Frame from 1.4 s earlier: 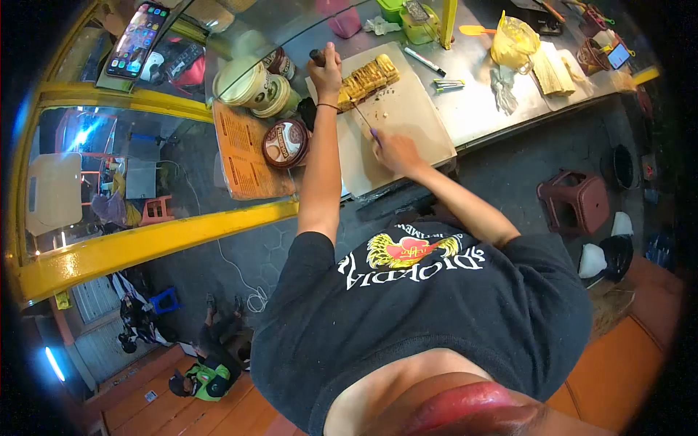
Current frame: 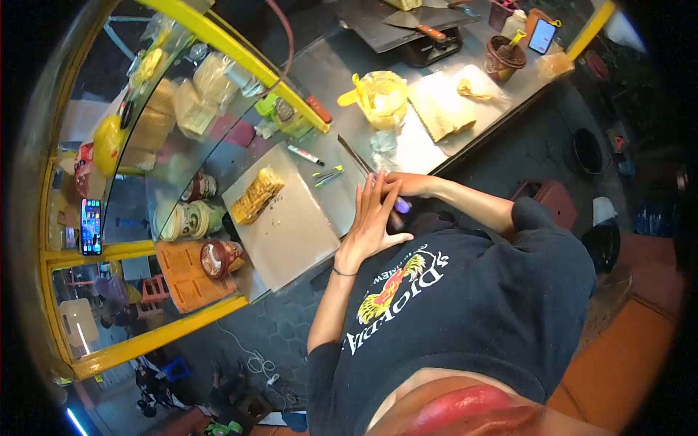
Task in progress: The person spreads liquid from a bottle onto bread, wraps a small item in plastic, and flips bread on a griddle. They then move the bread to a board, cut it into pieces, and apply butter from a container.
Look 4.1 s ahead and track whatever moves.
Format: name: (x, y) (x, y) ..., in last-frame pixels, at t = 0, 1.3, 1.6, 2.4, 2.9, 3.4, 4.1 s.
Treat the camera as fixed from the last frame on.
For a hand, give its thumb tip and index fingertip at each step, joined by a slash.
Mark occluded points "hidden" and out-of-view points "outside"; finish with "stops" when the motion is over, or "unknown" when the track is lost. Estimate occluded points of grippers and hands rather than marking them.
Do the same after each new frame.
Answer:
purple-handled knife: (395, 198) hidden hidden hidden (381, 163) stops
wooden-handled carving fork: (358, 161) (370, 177) stops
spatula with orange-brown handle: (417, 26) outside outside (399, 4) (412, 38) stops
spatula with dark wooden handle: (447, 3) outside outside outside hidden hidden hidden
toasted bread loaf: (404, 3) outside outside outside hidden hidden hidden
clear plastic bag of yellow filling: (476, 92) (476, 92) (476, 92) (476, 92) (465, 87) (458, 90) (484, 85)
left hand: (409, 228)/(400, 178) (392, 7)/(391, 22) (385, 2)/(378, 15) (402, 1)/(407, 16) (434, 60)/(440, 66) (474, 94)/(477, 95) (468, 75)/(467, 74)
right hand: (375, 189)/(376, 199) outside outside outside (472, 80)/(462, 67) (467, 82)/(464, 81) (489, 72)/(487, 82)

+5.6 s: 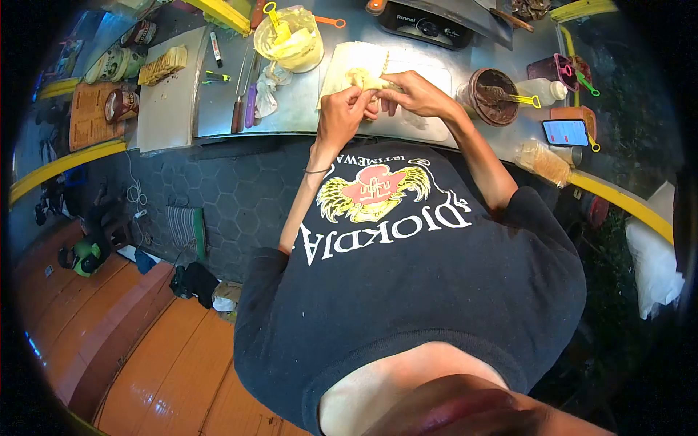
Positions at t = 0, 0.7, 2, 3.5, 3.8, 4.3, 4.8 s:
left hand: (372, 90)/(373, 100) (355, 75)/(351, 82) (354, 79)/(352, 85) (365, 91)/(371, 80) (359, 79)/(380, 81) (356, 73)/(364, 93) (342, 68)/(376, 65)
right hand: (380, 91)/(379, 92) (366, 68)/(362, 89) (364, 87)/(373, 82) (372, 71)/(372, 87) (368, 66)/(368, 84) stops

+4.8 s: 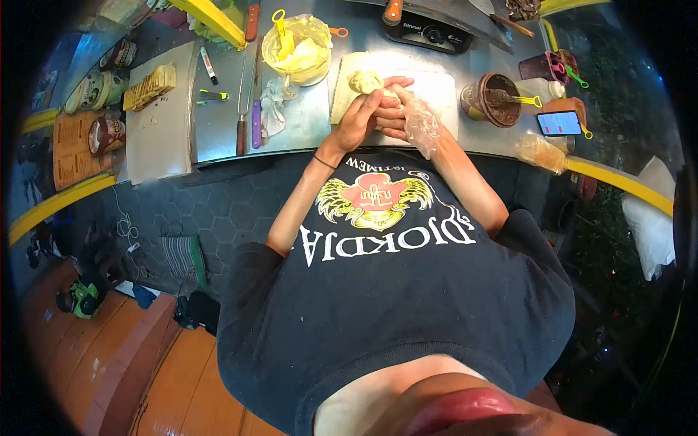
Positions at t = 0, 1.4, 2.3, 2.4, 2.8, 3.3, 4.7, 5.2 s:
clear plastic bag of yellow filling: (401, 100) (389, 121) (370, 142) (369, 142) (367, 146) (370, 160) stops
left hand: (377, 83)/(403, 78) (392, 78)/(389, 91) (373, 90)/(371, 100) (380, 95)/(370, 102) (380, 103)/(368, 116) (375, 117)/(373, 129) (365, 126)/(362, 132) (369, 135)/(366, 135)
right hand: (391, 76)/(396, 101) (395, 70)/(394, 89) (385, 89)/(386, 103) (386, 89)/(385, 106) (381, 101)/(384, 115) (382, 115)/(384, 118) (360, 102)/(364, 124) (370, 108)/(356, 107)

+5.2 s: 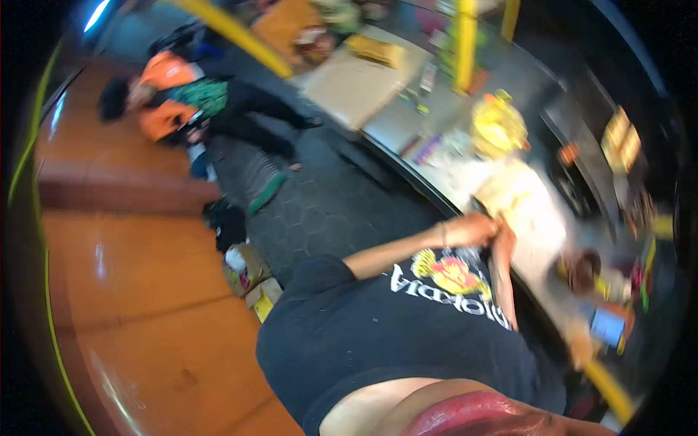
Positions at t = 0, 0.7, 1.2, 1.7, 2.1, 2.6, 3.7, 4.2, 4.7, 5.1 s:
clear plastic bag of yellow filling: (474, 247) (473, 251) (476, 251) (483, 246) (488, 245) (509, 242) (500, 267) (516, 258) (536, 244) (540, 232)
left hand: (490, 234)/(487, 232) (491, 242)/(486, 243) (487, 198)/(487, 190) (486, 197)/(487, 193) (493, 202)/(492, 196) (514, 247)/(510, 243) (489, 216)/(491, 221) (486, 204)/(485, 193) (486, 187)/(488, 187) (487, 188)/(488, 189)
right hand: (503, 218)/(495, 210) (505, 235)/(492, 240) (516, 238)/(502, 242) (519, 236)/(513, 243) (519, 238)/(509, 243) (520, 236)/(512, 239) (519, 234)/(518, 236) (537, 238)/(530, 251) (551, 217)/(553, 222) (545, 225)/(548, 227)

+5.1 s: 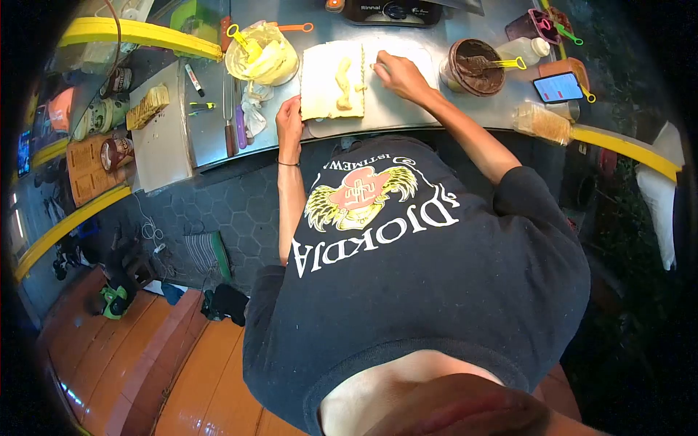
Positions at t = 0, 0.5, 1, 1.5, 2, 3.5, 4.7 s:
spatula with orange-brown handle: (336, 3) (336, 3) (336, 3) hidden hidden outside outside
clear plastic bag of yellow filling: (381, 72) (403, 76) stops
crumpled white cloth: (255, 112) (256, 107) (265, 153) (274, 145) (276, 140) (262, 106) (262, 106)
left hand: (297, 97)/(302, 94) (265, 108)/(251, 102) (250, 144)/(250, 127) (262, 139)/(259, 133) (260, 131)/(258, 127) outside/(345, 1) outside/(267, 9)
right hand: (374, 64)/(381, 61) (402, 35)/(406, 29) (258, 131)/(260, 124) (267, 126)/(256, 130) (270, 122)/(263, 124) outside outside

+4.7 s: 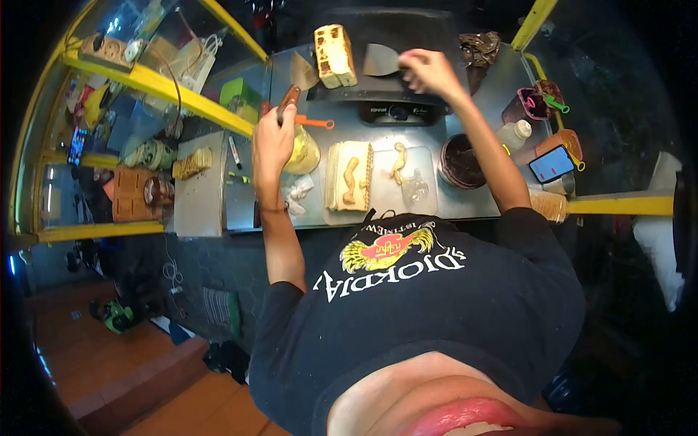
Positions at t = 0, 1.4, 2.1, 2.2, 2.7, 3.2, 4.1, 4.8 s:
spatula with orange-brown handle: (299, 83) (354, 96) (354, 96) (354, 96) (354, 96) (371, 128) (320, 88) (317, 110)
spatula with dark wooden handle: (388, 61) (409, 80) stops
yellow plastic butter spoon: (280, 131) (280, 131) (286, 142) (287, 141) (287, 129) (348, 69) (354, 40) (287, 85)
left hand: (293, 103)/(288, 117) (273, 201)/(274, 192) (288, 176)/(268, 159) (288, 172)/(266, 157) (267, 187)/(267, 186) (374, 114)/(386, 124) (321, 119)/(323, 129) (324, 137)/(335, 146)
right hand: (402, 56)/(401, 58) (247, 175)/(243, 168) (267, 139)/(276, 135) (269, 139)/(277, 141) (292, 116)/(303, 125) (360, 81)/(360, 76) (379, 37)/(378, 38) (308, 63)/(307, 61)

